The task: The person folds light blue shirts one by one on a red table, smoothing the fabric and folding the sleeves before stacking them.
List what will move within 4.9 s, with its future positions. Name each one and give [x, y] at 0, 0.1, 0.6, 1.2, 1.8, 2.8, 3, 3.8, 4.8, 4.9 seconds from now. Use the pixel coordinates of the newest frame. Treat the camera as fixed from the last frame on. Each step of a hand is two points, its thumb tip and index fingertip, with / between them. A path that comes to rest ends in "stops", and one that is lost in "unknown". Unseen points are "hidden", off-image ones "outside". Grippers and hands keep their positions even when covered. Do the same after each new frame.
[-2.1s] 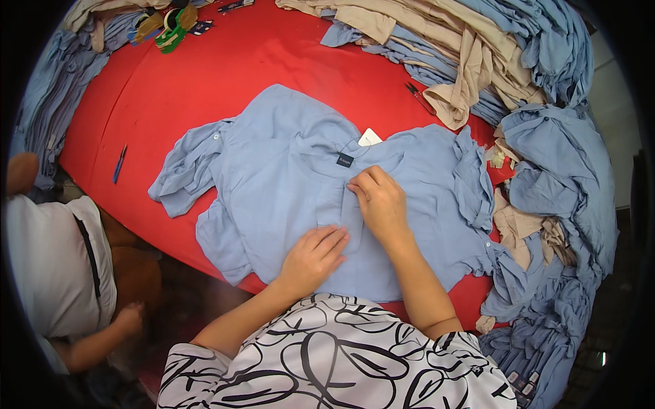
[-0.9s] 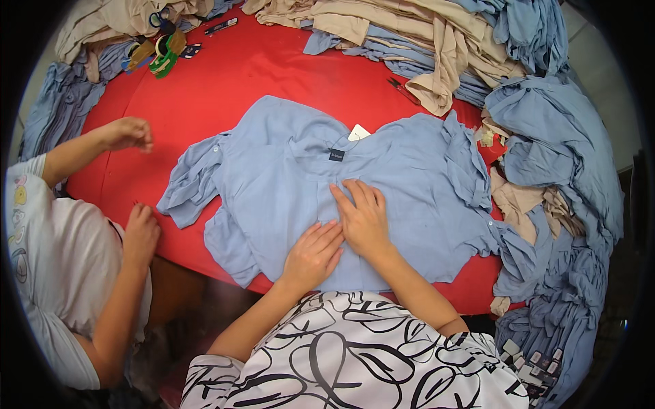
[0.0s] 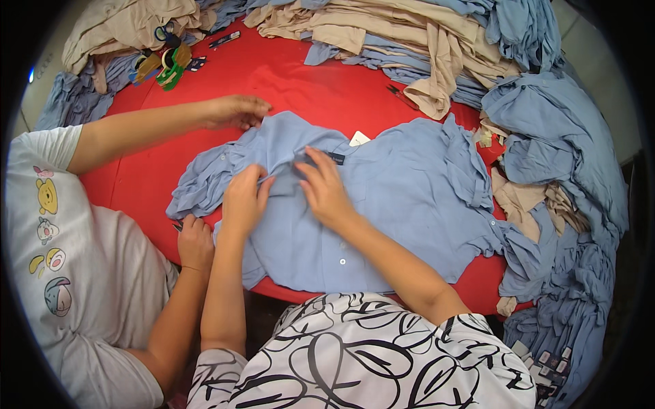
light blue buttoned shirt with hang tag: [338, 210] [338, 212] [356, 303] outside [377, 252] [360, 233] [352, 232] [384, 253] [422, 265] [413, 274]
left hand: [271, 183]/[263, 179] [269, 191]/[261, 187] outside/[284, 405] outside [265, 228]/[246, 208] [202, 261]/[186, 258] [162, 235]/[156, 233] [303, 247]/[307, 205] [423, 310]/[414, 271] [416, 302]/[397, 265]
right hand: [304, 182]/[300, 164] [321, 186]/[315, 169] [468, 254]/[479, 241] [506, 391]/[499, 387] [488, 233]/[492, 213] [321, 232]/[333, 187] [302, 282]/[288, 252] [471, 221]/[435, 207] [486, 263]/[489, 255] [460, 279]/[459, 268]

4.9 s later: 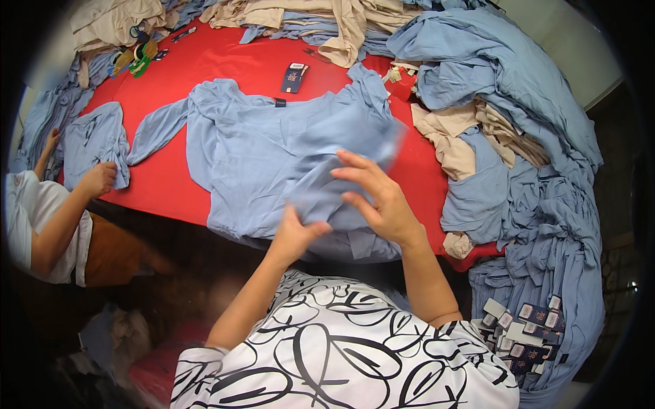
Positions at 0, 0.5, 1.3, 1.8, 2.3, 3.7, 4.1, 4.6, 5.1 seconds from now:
light blue buttoned shirt with hang tag: [307, 174] [301, 184] [303, 197] [277, 175] [261, 121] [281, 147] [281, 147] [281, 145] [238, 161]
left hand: [321, 214]/[306, 182] [279, 237]/[272, 223] [171, 214]/[188, 204] [120, 122]/[124, 108] [151, 149]/[156, 140] [233, 193]/[242, 168] [234, 196]/[240, 169] [233, 204]/[228, 184] [90, 164]/[111, 162]
right hand: [365, 184]/[358, 167] [390, 219]/[389, 213] [425, 208]/[417, 200] [484, 126]/[473, 118] [480, 177]/[469, 168] [362, 288]/[418, 312] [310, 347]/[319, 396] [276, 315]/[299, 289] [472, 215]/[468, 208]

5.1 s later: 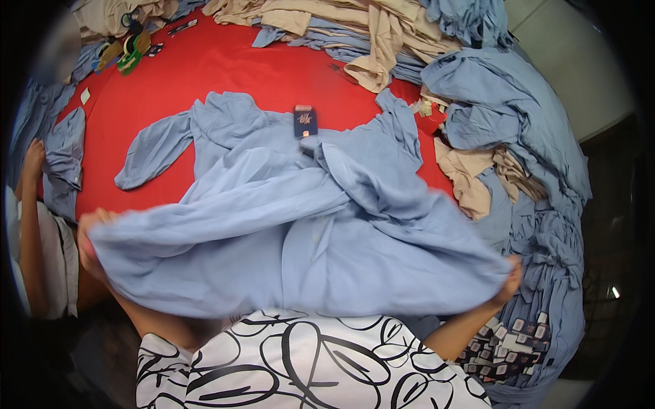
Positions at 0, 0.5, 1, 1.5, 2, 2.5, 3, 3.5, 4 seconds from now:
light blue buttoned shirt with hang tag: [307, 240] [310, 186] [301, 191] [303, 186] [356, 200] [465, 189] [342, 173] [317, 177] [298, 181]
left hand: [80, 231]/[106, 221] [158, 62]/[169, 65] [163, 73]/[170, 73] [154, 60]/[160, 62] [68, 92]/[78, 82] [105, 29]/[129, 18] [168, 201]/[175, 203] [185, 224]/[177, 218] [189, 235]/[186, 234]
right hand: [491, 260]/[486, 251] [466, 131]/[459, 129] [472, 149]/[465, 146] [481, 152]/[475, 147] [533, 229]/[528, 218] [565, 239]/[558, 229] [454, 245]/[453, 247] [442, 247]/[444, 248] [427, 233]/[432, 230]

